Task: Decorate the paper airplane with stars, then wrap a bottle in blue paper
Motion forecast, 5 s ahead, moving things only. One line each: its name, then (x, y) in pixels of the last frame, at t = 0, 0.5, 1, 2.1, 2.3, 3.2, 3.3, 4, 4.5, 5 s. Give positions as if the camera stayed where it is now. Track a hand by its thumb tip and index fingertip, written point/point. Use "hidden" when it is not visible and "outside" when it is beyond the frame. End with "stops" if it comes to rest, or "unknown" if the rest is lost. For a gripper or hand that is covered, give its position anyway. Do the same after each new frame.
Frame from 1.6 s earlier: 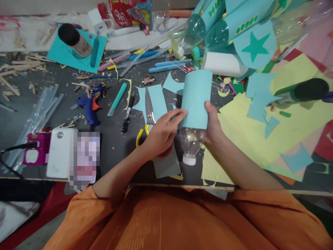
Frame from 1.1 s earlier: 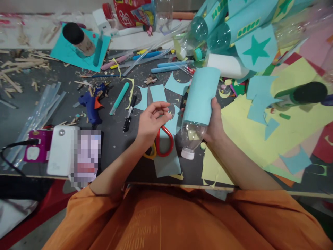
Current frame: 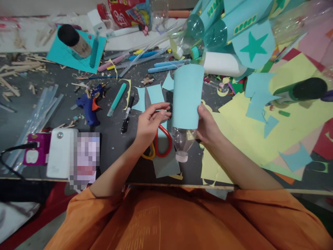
clear plastic bottle wrapped in blue paper: (186, 110) (157, 96) (150, 101) (158, 103) (155, 103) (174, 91) (174, 95) (177, 95) (200, 83) (202, 81)
scissors with red and yellow handles: (157, 136) (157, 136) (157, 136) (157, 136) (157, 136) (157, 136) (157, 136) (156, 137) (150, 136) (145, 131)
left hand: (168, 112)/(169, 106) (148, 101)/(151, 101) (109, 91)/(118, 75) (111, 88)/(119, 77) (105, 85)/(115, 75) (170, 118)/(169, 98) (169, 119)/(169, 99) (163, 117)/(155, 108) (149, 117)/(153, 107) (145, 116)/(148, 102)
right hand: (197, 104)/(189, 104) (184, 125)/(172, 105) (179, 126)/(176, 101) (190, 114)/(187, 101) (190, 111)/(183, 101) (175, 126)/(182, 107) (174, 126)/(185, 111) (172, 130)/(167, 111) (203, 113)/(197, 100) (162, 122)/(157, 110)

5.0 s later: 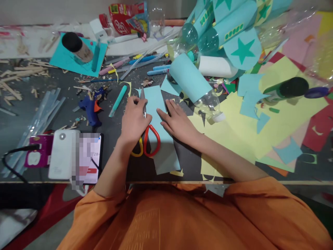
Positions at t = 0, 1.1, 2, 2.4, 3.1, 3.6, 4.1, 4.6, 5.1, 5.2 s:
long light blue paper strip: (161, 128) (160, 118) (169, 106) (177, 119) (172, 127) stops
scissors with red and yellow handles: (146, 130) (144, 141) stops
left hand: (145, 116)/(148, 103) (157, 111)/(157, 108) (165, 113)/(165, 103) (173, 119)/(172, 108) (165, 112)/(165, 107) (164, 111)/(163, 109) (165, 110)/(163, 109) (162, 110)/(165, 109) (166, 114)/(165, 107) (165, 113)/(165, 107)
right hand: (161, 121)/(156, 110) (174, 121)/(166, 107) (177, 114)/(182, 117) (184, 108)/(182, 109) (180, 110)/(184, 113) (181, 110)/(186, 116) (181, 109)/(185, 115) stops

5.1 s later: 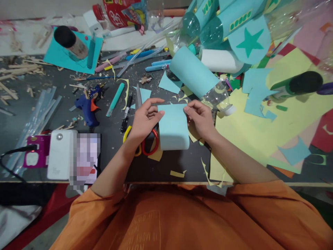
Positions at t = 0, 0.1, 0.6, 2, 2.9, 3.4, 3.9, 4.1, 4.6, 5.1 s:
long light blue paper strip: (173, 126) (173, 126) (173, 127) (172, 127) (172, 126) (172, 127) (172, 127) (172, 127) (168, 119) (176, 106)
left hand: (165, 113)/(164, 105) (164, 112)/(164, 106) (163, 112)/(165, 107) (162, 110)/(165, 106) (163, 109)/(165, 106) (162, 110)/(166, 106) (162, 110)/(166, 105) (163, 109)/(166, 107) (156, 103)/(155, 98) (170, 117)/(161, 92)
right hand: (182, 106)/(186, 114) (182, 106)/(186, 114) (184, 107)/(186, 114) (184, 106)/(186, 114) (184, 107)/(185, 114) (183, 107)/(186, 114) (183, 107)/(186, 114) (183, 107)/(186, 114) (170, 124)/(178, 125) (181, 111)/(179, 111)

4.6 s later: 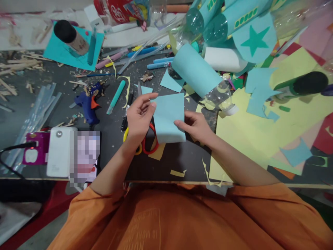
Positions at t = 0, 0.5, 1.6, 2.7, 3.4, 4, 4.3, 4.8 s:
long light blue paper strip: (170, 118) (178, 105) (186, 96) (171, 110) (171, 110) (170, 109) (170, 108) (174, 104)
left hand: (158, 101)/(156, 96) (171, 115)/(163, 90) (168, 111)/(168, 96) (154, 100)/(154, 97) (155, 100)/(158, 97) (151, 98)/(146, 90) (149, 95)/(140, 92) (153, 97)/(152, 98)
right hand: (171, 123)/(179, 124) (183, 110)/(180, 110) (188, 104)/(188, 106) (190, 102)/(192, 113) (189, 102)/(194, 114) (195, 98)/(199, 112) (196, 98)/(200, 112) (200, 94)/(199, 106)

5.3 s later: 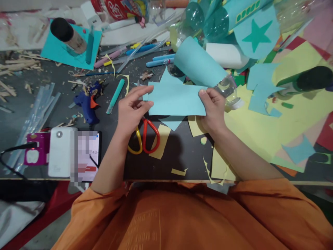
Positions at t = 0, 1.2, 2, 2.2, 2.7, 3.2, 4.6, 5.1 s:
long light blue paper strip: (176, 99) (179, 98) (181, 101) (179, 100) (179, 100) (177, 92) (143, 87) (129, 80)
pale yellow paper sheet: (243, 135) (243, 135) (243, 135) (243, 135) (243, 135) (243, 135) (243, 135) (238, 141)
left hand: (157, 103)/(154, 92) (154, 104)/(155, 93) (159, 116)/(158, 89) (158, 116)/(156, 89) (156, 113)/(151, 82) (154, 100)/(150, 84) (125, 89)/(127, 87) (114, 87)/(118, 78)
right hand: (201, 89)/(201, 102) (202, 89)/(203, 102) (204, 88)/(205, 102) (204, 88)/(201, 100) (204, 89)/(201, 99) (206, 89)/(203, 101) (190, 102)/(187, 111) (216, 136)/(219, 116)

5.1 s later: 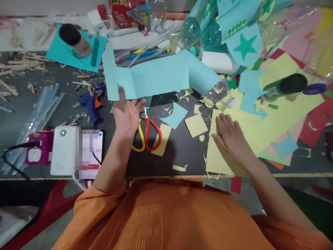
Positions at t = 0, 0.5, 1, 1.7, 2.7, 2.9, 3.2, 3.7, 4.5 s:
long light blue paper strip: (133, 82) (121, 78) (96, 81) (118, 79) (149, 94) (133, 81) (128, 91) (159, 123) (177, 127)
scissors with red and yellow handles: (146, 123) (146, 123) (144, 122) (188, 122) (203, 138) (207, 139) (215, 127) (217, 121) (224, 118)
pale yellow paper sheet: (233, 138) (218, 138) (219, 133) stops
left hand: (119, 88)/(123, 80) (109, 88)/(114, 81) (87, 90)/(98, 78) (102, 88)/(113, 81) (151, 104)/(161, 97) (133, 98)/(138, 89) (127, 101)/(119, 97) (155, 108)/(156, 114) (150, 112)/(153, 98)
right hand: (213, 134)/(215, 116) (196, 125)/(195, 110) (138, 140)/(141, 117) (186, 132)/(176, 128) (197, 137)/(200, 147) (198, 141)/(201, 147) (208, 127)/(214, 125) (217, 124)/(218, 116) (182, 132)/(187, 135)

